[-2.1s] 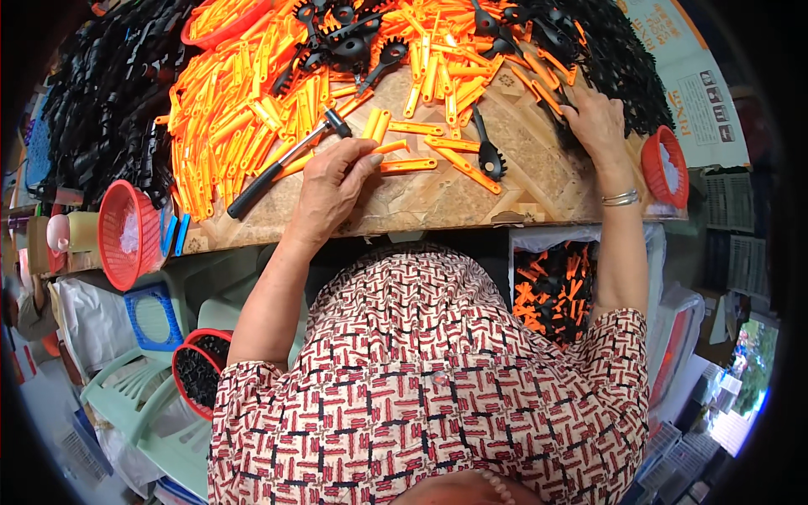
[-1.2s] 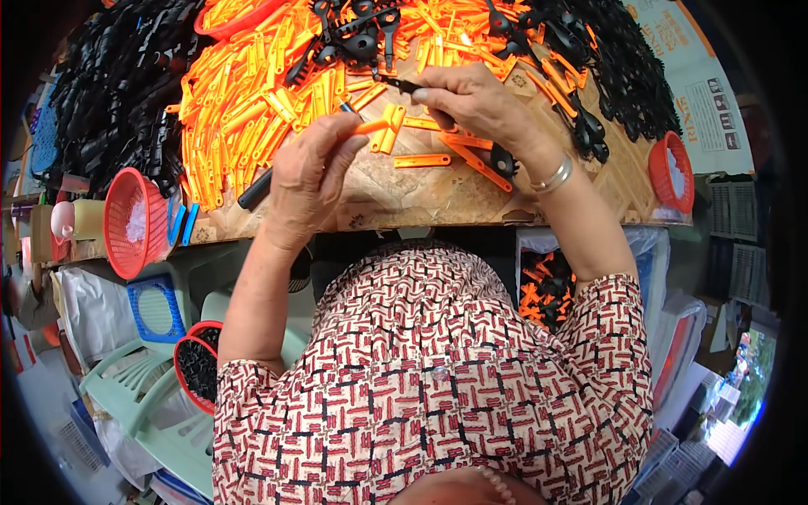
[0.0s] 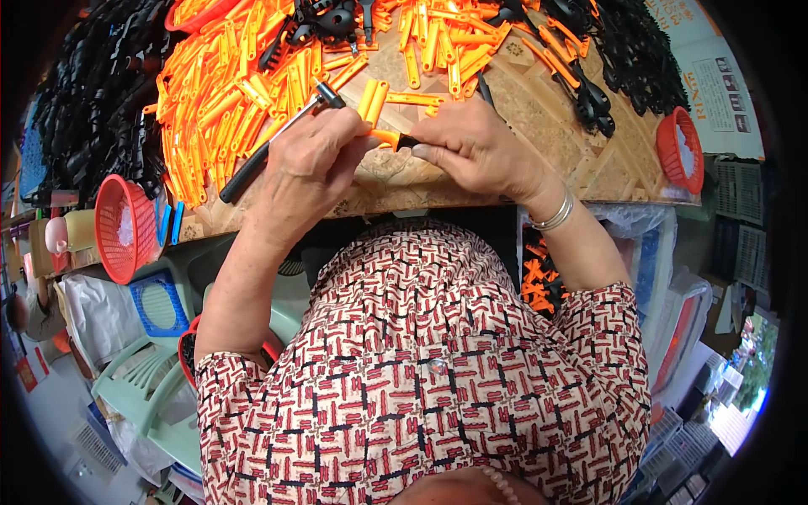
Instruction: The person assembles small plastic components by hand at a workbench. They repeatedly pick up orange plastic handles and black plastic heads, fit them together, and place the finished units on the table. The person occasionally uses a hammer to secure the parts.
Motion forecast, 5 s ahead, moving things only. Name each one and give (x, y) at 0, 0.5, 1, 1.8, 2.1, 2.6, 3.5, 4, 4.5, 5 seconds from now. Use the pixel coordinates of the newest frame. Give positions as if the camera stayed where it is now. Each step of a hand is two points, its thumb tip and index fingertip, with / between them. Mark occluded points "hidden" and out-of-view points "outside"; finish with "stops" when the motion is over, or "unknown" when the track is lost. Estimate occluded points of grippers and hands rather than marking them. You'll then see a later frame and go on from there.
black pasta server head: (412, 144) (455, 143) (606, 129) stops
orange plastic handle: (383, 138) (423, 138) (542, 54) (542, 54) (542, 54) (542, 54) (542, 54) (542, 54) hidden hidden
black pasta server head: (486, 92) (486, 92) (486, 92) (499, 92) (502, 87) (505, 88) (495, 93) (494, 95) (500, 90) (472, 102)
orange plastic handle: (414, 98) (414, 98) (414, 98) (414, 98) (372, 83) (360, 91) hidden hidden hidden hidden
left hand: (369, 142)/(361, 134) (410, 141)/(411, 117) (386, 126)/(389, 97) (367, 81)/(365, 71) (364, 89)/(362, 76) (318, 64)/(329, 49) (439, 148)/(444, 104) (301, 64)/(304, 48) (417, 85)/(434, 59) (379, 106)/(405, 87)
right hand: (418, 149)/(414, 141) (461, 149)/(459, 143) (520, 104)/(535, 96) (490, 83)/(498, 88) (489, 88)/(492, 85) (494, 93)/(496, 83) (485, 103)/(489, 93) (481, 103)/(488, 92) (484, 96)/(487, 88) (463, 108)/(467, 98)

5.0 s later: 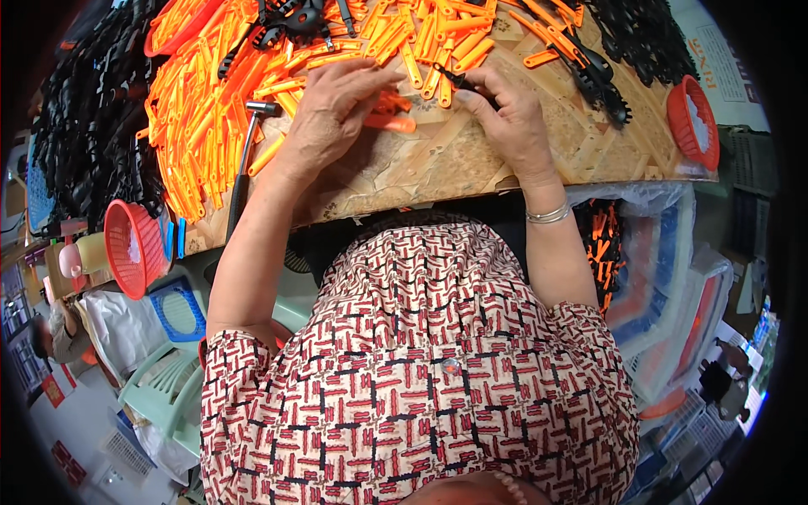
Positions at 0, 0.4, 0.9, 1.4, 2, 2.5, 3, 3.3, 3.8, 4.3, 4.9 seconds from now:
black pasta server head: (467, 85) (464, 84) (487, 69) (482, 69) (476, 74) (474, 80) (468, 90) (451, 120) (448, 143) (437, 178) (517, 121)
orange plastic handle: hidden hidden hidden hidden hidden hidden (412, 72) (413, 109) (413, 126) (414, 166) hidden
left hand: (374, 97)/(397, 75) (367, 59)/(393, 50) (419, 143)/(428, 111) (353, 79)/(350, 57) (379, 44)/(361, 37) (375, 41)/(367, 34) (409, 79)/(415, 61) (394, 114)/(409, 94) (397, 127)/(404, 113) (397, 173)/(406, 152) (370, 88)/(369, 73)
right hand: (461, 90)/(464, 79) (458, 89)/(462, 76) (479, 78)/(480, 70) (477, 79)/(480, 73) (469, 83)/(475, 76) (461, 85)/(457, 75) (452, 100)/(448, 88) (430, 127)/(425, 110) (427, 142)/(429, 131) (433, 177)/(429, 160) (562, 50)/(571, 31)

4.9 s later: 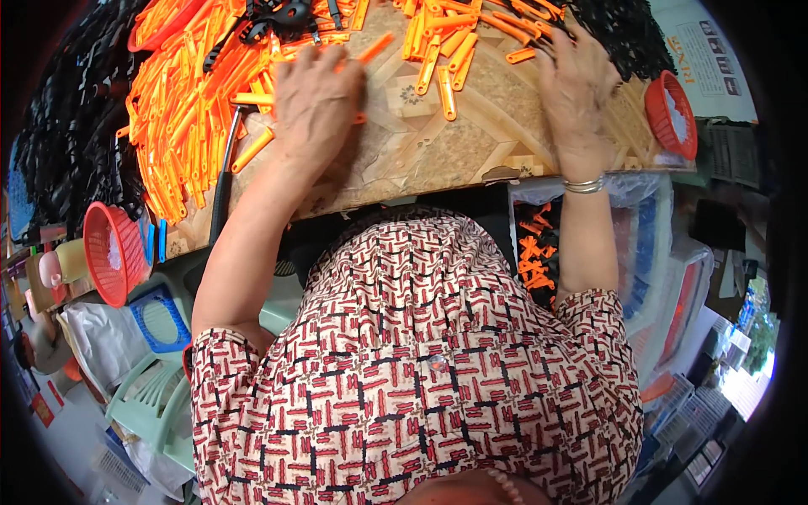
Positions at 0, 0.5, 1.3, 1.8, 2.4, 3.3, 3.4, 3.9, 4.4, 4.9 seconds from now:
black pasta server head: (492, 111) (544, 76) stops
black slotted spoon head: hidden hidden outside outside (434, 18) hidden hidden hidden hidden hidden
left hand: (351, 86)/(350, 70) (399, 81)/(397, 65) (392, 85)/(389, 68) (377, 61)/(365, 48) (377, 67)/(367, 54) (312, 22)/outside (311, 27)/(293, 0) (431, 110)/(447, 54) (368, 48)/(361, 41) (376, 47)/(368, 28)
right hand: (543, 48)/(553, 29) (441, 45)/(435, 40) outside (423, 9)/(413, 8) (405, 30)/(403, 33) (547, 31)/(530, 23) (523, 31)/(504, 18) (458, 50)/(421, 55) (450, 49)/(420, 55) (466, 52)/(438, 59)

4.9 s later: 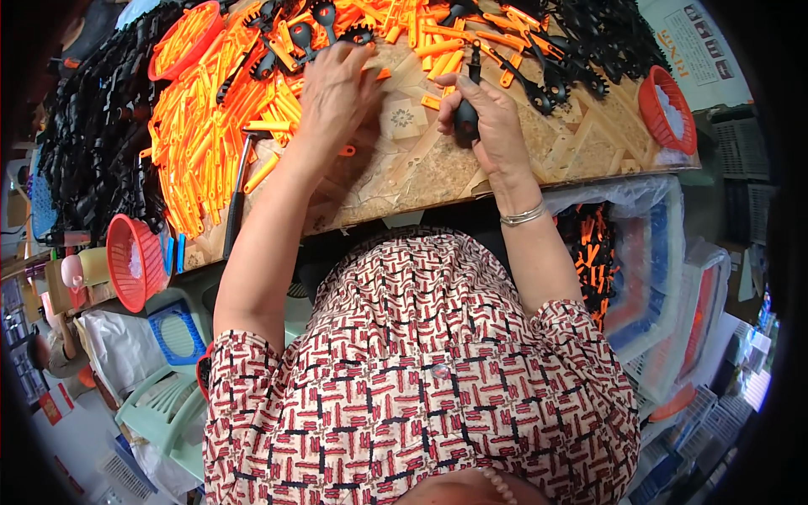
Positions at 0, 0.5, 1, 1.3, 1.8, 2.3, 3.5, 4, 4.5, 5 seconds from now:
black spoon head: (466, 116) (465, 117) (472, 116) (475, 114) (476, 115) (476, 116) (444, 136) (437, 177) (426, 185) (445, 186)
orange plastic handle: hidden hidden hidden hidden hidden hidden (400, 114) (388, 154) (389, 165) (416, 171)
left hand: (382, 75)/(373, 55) (393, 104)/(389, 84) (380, 66)/(381, 52) (368, 63)/(361, 48) (237, 109)/(245, 76) (380, 94)/(394, 76) (384, 116)/(379, 99) (369, 161)/(381, 141) (373, 169)/(380, 156) (398, 169)/(409, 143)
right hand: (463, 76)/(439, 84) (466, 79)/(443, 86) (474, 78)/(450, 82) (478, 76)/(454, 80) (481, 77)/(455, 82) (480, 80)/(456, 86) (425, 110)/(405, 111) (419, 177)/(402, 190) (404, 184)/(398, 204) (431, 195)/(419, 204)

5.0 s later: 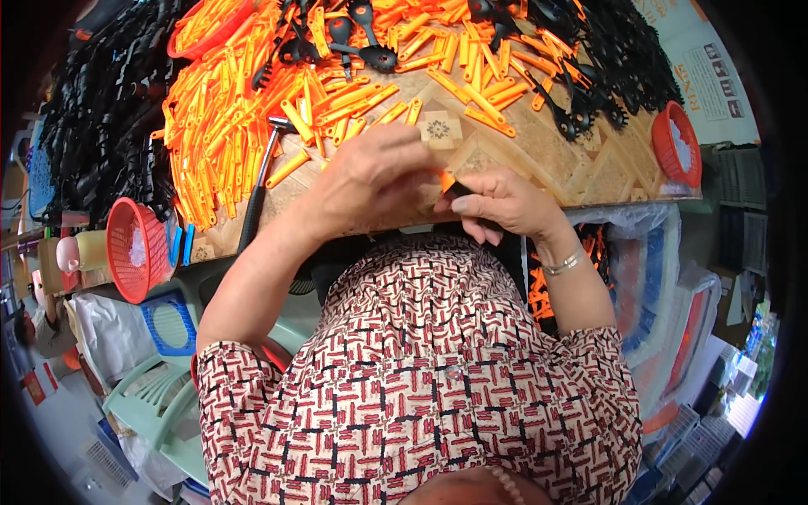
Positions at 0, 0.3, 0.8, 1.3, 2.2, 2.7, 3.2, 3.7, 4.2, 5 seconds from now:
black spoon head: (467, 197) (561, 119) hidden hidden hidden hidden hidden hidden hidden hidden
orange plastic handle: (443, 181) (523, 74) hidden hidden hidden hidden hidden hidden hidden hidden
black pasta server head: (376, 57) (373, 58) (479, 140) (536, 146) (514, 155) (521, 159) (516, 155) (491, 142) (471, 164) (451, 187)
orange plastic handle: hidden hidden hidden hidden hidden hidden hidden (440, 136) (415, 156) (425, 173)
left hand: (425, 177)/(438, 153) (347, 56)/(355, 37) (437, 118)/(464, 101) (446, 110)/(455, 86) (409, 70)/(413, 59) (341, 60)/(346, 46) (447, 67)/(451, 57) (424, 134)/(413, 126) (403, 162)/(417, 143) (407, 179)/(416, 167)
right hand: (453, 205)/(440, 213) (560, 86)/(581, 65) (465, 115)/(453, 128) (526, 123)/(519, 130) (502, 142)/(493, 153) (513, 145)/(505, 150) (506, 145)/(501, 128) (469, 131)/(468, 126) (455, 171)/(441, 165) (446, 200)/(435, 190)

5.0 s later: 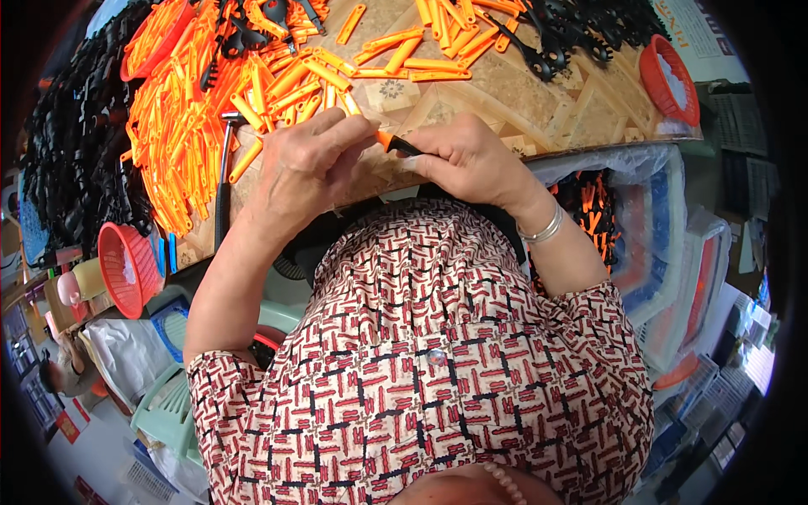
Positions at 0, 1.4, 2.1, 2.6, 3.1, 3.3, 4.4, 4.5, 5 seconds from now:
left hand: (363, 148)/(369, 133) (416, 169)/(434, 148) (359, 120)/(346, 78) (365, 102)/(348, 64) (368, 102)/(351, 67) (374, 104)/(357, 68) (315, 60)/(299, 36) (340, 50)/(330, 14) outside
right hand: (409, 162)/(396, 153) (412, 99)/(402, 82) (380, 62)/(370, 39) (213, 57)/(235, 16) outside outside outside (410, 11)/outside (377, 70)/outside

